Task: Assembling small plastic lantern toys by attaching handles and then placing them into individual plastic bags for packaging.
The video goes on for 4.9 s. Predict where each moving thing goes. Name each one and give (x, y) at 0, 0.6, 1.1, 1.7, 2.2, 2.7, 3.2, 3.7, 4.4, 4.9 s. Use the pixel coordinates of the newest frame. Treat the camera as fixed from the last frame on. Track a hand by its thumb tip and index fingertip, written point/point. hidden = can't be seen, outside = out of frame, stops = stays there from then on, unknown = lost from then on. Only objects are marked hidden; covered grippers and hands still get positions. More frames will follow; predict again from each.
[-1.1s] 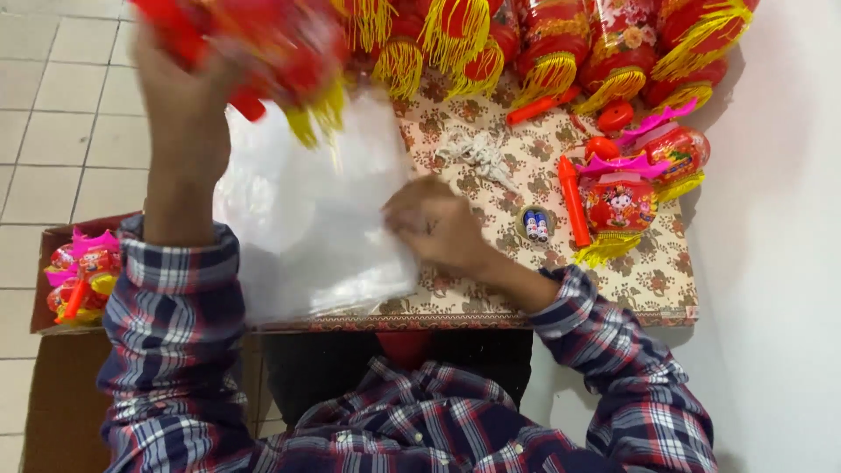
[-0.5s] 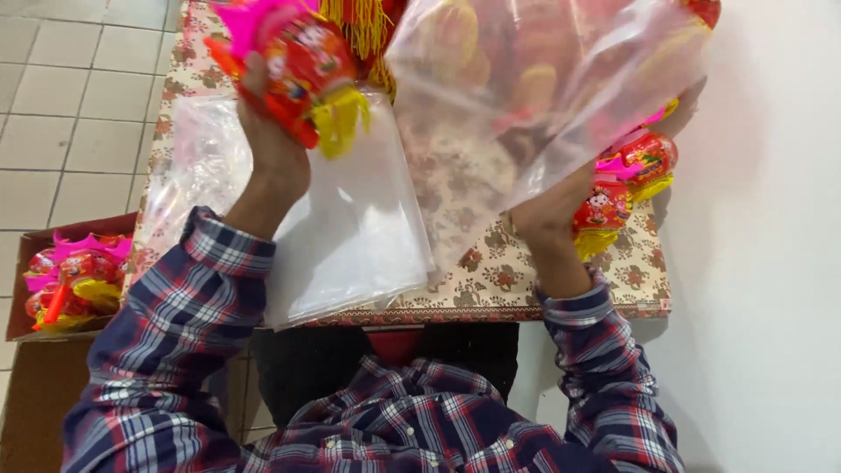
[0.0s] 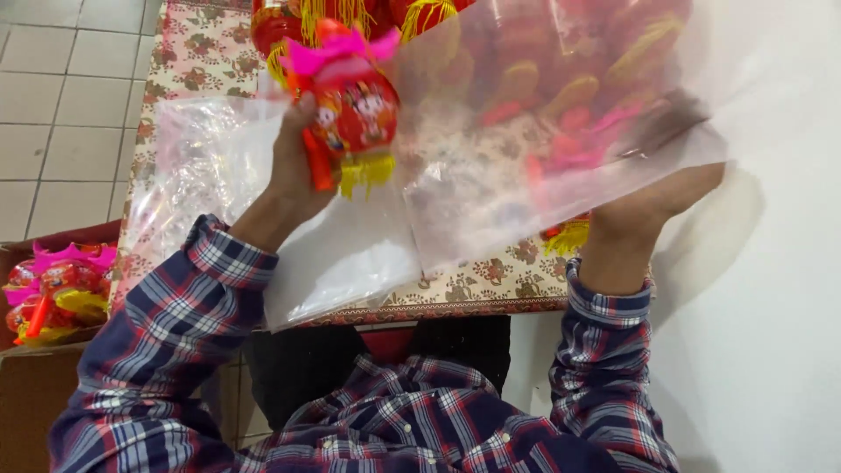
red toy lantern with pink top and yellow tassel: (352, 110) (401, 155) (422, 180) (382, 138) (398, 251) (376, 179) (398, 250) (405, 255) (441, 195) (464, 209)
clear plastic bag: (532, 125) (548, 153) (549, 197) (552, 218) (546, 225) (554, 208) (540, 223) (531, 206) (560, 238) (559, 235)
left hand: (311, 101)/(346, 84) (381, 139)/(398, 131) (410, 161)/(426, 146) (363, 112)/(387, 107) (389, 239)/(399, 235) (349, 159)/(390, 137) (410, 238)/(407, 233) (432, 196)/(418, 218) (437, 240)/(429, 165) (440, 201)/(434, 161)
right hand: (696, 121)/(698, 103) (744, 210)/(760, 212) (431, 245)/(466, 202) (464, 217)/(472, 214) (456, 213)/(460, 213) (474, 212)/(473, 213) (498, 199)/(494, 210) (451, 222)/(459, 229) (490, 186)/(494, 191) (502, 170)/(503, 156)

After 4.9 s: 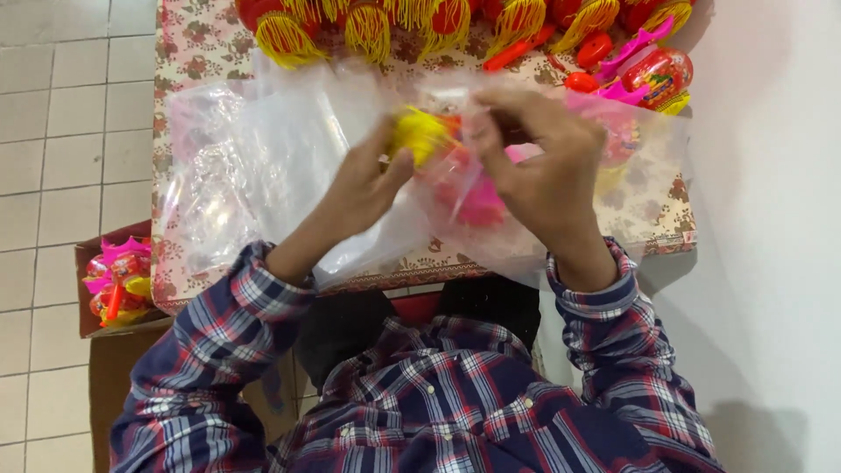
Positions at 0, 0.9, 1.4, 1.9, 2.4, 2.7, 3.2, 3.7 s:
red toy lantern with pink top and yellow tassel: (453, 168) (433, 288) (441, 271) (427, 270) (439, 272) (446, 276) (435, 270) (397, 206)
clear plastic bag: (545, 184) (461, 249) (469, 182) (456, 139) (439, 149) (446, 153) (443, 240) (401, 213)
left hand: (426, 163)/(418, 122) (408, 213)/(384, 187) (345, 213)/(346, 217) (294, 173)/(211, 118) (288, 216)/(333, 165) (354, 233)/(355, 176) (332, 239)/(343, 202) (268, 159)/(286, 123)
right hand: (478, 120)/(476, 104) (552, 131)/(536, 145) (591, 164)/(603, 186) (642, 117)/(658, 139) (563, 157)/(539, 159) (540, 151)/(532, 151) (553, 177)/(547, 158) (513, 117)/(485, 101)

